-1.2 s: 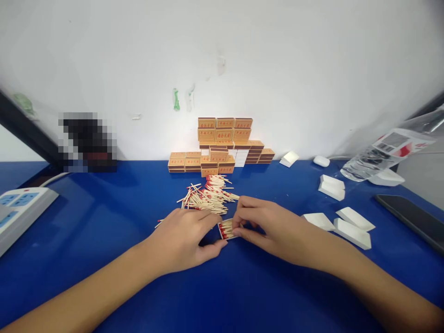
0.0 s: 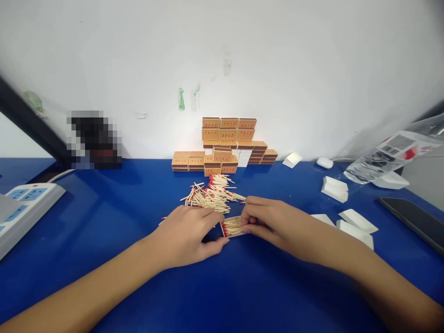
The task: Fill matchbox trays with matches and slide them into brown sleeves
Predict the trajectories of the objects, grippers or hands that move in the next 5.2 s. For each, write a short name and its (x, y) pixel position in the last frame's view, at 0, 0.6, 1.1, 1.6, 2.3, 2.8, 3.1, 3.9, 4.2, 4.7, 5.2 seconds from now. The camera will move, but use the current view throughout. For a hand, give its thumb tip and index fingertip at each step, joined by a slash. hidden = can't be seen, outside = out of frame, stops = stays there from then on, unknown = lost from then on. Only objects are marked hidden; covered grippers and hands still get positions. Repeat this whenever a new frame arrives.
red-tipped match: hidden hidden hidden hidden (244, 201) (235, 227) (235, 227) hidden hidden hidden hidden
right hand: (244, 226)/(251, 233) (239, 227)/(248, 234) (238, 224)/(244, 232) (237, 223)/(239, 229) (252, 200)/(252, 203) (240, 210)/(241, 215) (240, 197)/(242, 199) (243, 224)/(244, 228) (242, 222)/(245, 225) (245, 223)/(248, 223) (246, 220)/(246, 228)

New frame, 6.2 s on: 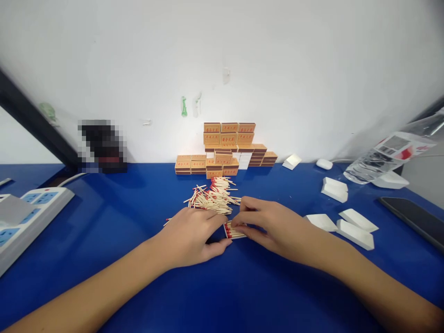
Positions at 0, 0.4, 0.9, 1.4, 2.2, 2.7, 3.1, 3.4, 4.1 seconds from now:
white matchbox tray: (235, 230) (236, 227) (238, 228) (239, 228) (239, 228) (252, 199) (252, 202) (249, 199) (243, 185)
brown matchbox sleeve: (271, 155) (271, 155) (271, 155) (278, 153) (222, 193) (227, 198) (230, 202) (228, 198) (228, 186)
left hand: (227, 238)/(222, 229) (226, 237)/(223, 227) (228, 238)/(227, 225) (228, 225)/(227, 204) (219, 204)/(216, 184) (220, 208)/(221, 188) (222, 213)/(224, 191) (222, 208)/(221, 187) (216, 193)/(213, 176)
right hand: (241, 225)/(233, 231) (241, 225)/(237, 231) (281, 157)/(284, 163) (284, 146)/(284, 150) (248, 245)/(250, 224) (261, 208)/(255, 195) (260, 212)/(254, 198) (254, 209)/(252, 195) (244, 208)/(244, 172)

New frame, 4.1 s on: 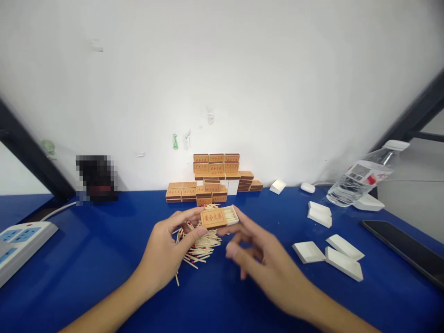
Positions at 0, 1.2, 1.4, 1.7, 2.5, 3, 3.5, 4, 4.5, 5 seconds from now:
brown matchbox sleeve: (214, 218) (185, 181) stops
white matchbox tray: (309, 252) (309, 252) (309, 252) (304, 250) (238, 281) (223, 262) (224, 257) (225, 262) (225, 267) (223, 267)
small bunch of matches: hidden hidden hidden hidden (224, 227) (233, 229) (225, 251) (224, 262) (224, 267) (220, 269)
left hand: (203, 224)/(202, 206) (183, 182)/(181, 181) (178, 185)/(176, 183) (191, 221)/(193, 221) (230, 293)/(231, 271) (218, 271)/(216, 255) (218, 267)/(217, 251) (220, 271)/(218, 257) stops
right hand: (229, 242)/(231, 202) (240, 228)/(235, 236) (283, 228)/(275, 214) (307, 262)/(299, 246) (231, 230)/(230, 224) (239, 227)/(241, 233) (232, 250)/(235, 253) (227, 256)/(225, 260) (233, 267)/(233, 268) (224, 268)/(223, 270)

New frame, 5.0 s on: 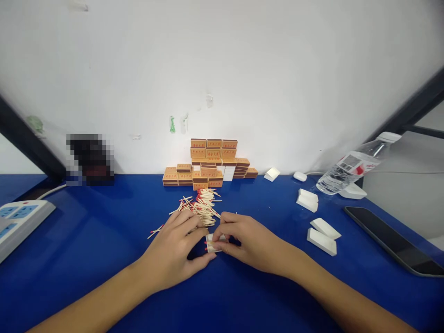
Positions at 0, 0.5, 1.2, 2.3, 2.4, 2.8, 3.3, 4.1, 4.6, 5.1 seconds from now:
white matchbox tray: (216, 243) (213, 245) (219, 250) (216, 245) (216, 246) (214, 247) (213, 246) (216, 254) (213, 245) (216, 248)
small bunch of matches: hidden hidden hidden hidden (218, 216) (220, 215) (216, 248) (217, 257) hidden hidden
left hand: (214, 249)/(212, 237) (214, 252)/(211, 240) (213, 254)/(212, 242) (214, 254)/(211, 240) (213, 254)/(210, 240) (213, 255)/(210, 241) (213, 253)/(209, 240) (216, 264)/(211, 247) (213, 254)/(209, 238) (215, 261)/(211, 245)
right hand: (216, 244)/(215, 246) (213, 250)/(212, 254) (219, 249)/(222, 253) (222, 232)/(224, 238) (222, 220)/(225, 222) (223, 215)/(226, 218) (219, 241)/(221, 246) (219, 215)/(220, 213) (221, 231)/(222, 234) (218, 211)/(220, 215)

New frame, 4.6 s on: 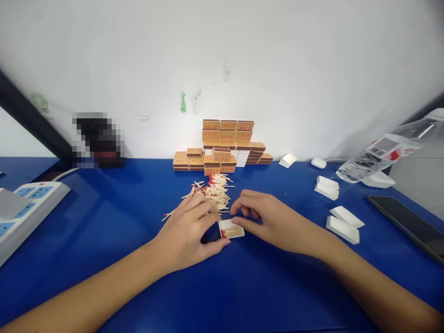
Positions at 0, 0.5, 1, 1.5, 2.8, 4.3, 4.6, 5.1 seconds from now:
white matchbox tray: (231, 228) (233, 233) (230, 228) (230, 229) (229, 228) (230, 227) (233, 239) (237, 248)
small bunch of matches: hidden (227, 196) (230, 229) (230, 231) hidden hidden hidden hidden
left hand: (228, 237)/(223, 222) (230, 244)/(225, 229) (227, 236)/(223, 222) (227, 238)/(225, 224) (227, 237)/(224, 224) (225, 236)/(222, 222) (231, 249)/(226, 233) (233, 256)/(228, 238)
right hand: (236, 215)/(236, 218) (230, 196)/(232, 200) (235, 224)/(243, 229) (233, 213)/(234, 218) (231, 230)/(228, 236) (239, 212)/(244, 218) (230, 207)/(232, 210) (221, 207)/(225, 209)

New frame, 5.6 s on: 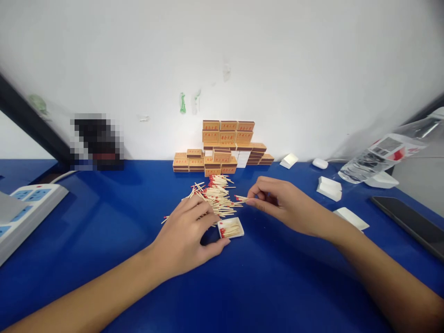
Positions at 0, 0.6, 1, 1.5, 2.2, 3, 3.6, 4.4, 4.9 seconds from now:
white matchbox tray: (231, 228) (232, 232) (231, 231) (232, 234) (232, 231) (231, 230) (234, 232) (238, 236) (232, 226)
small bunch of matches: (241, 199) (229, 229) (231, 229) hidden hidden hidden hidden hidden hidden
small bunch of matches: hidden hidden hidden (225, 202) (229, 203) (229, 225) (230, 224) (226, 218) (231, 221)
left hand: (228, 237)/(222, 224) (228, 240)/(225, 226) (228, 240)/(223, 226) (229, 242)/(222, 229) (228, 240)/(223, 227) (228, 238)/(223, 224) (230, 242)/(227, 228) (231, 245)/(231, 229) (227, 233)/(226, 218)
right hand: (246, 199)/(251, 205) (236, 227)/(236, 233) (243, 227)/(249, 232) (230, 204)/(230, 202) (233, 204)/(236, 207) (237, 227)/(239, 231) (230, 223)/(230, 217) (224, 219)/(231, 232) (235, 215)/(238, 218)

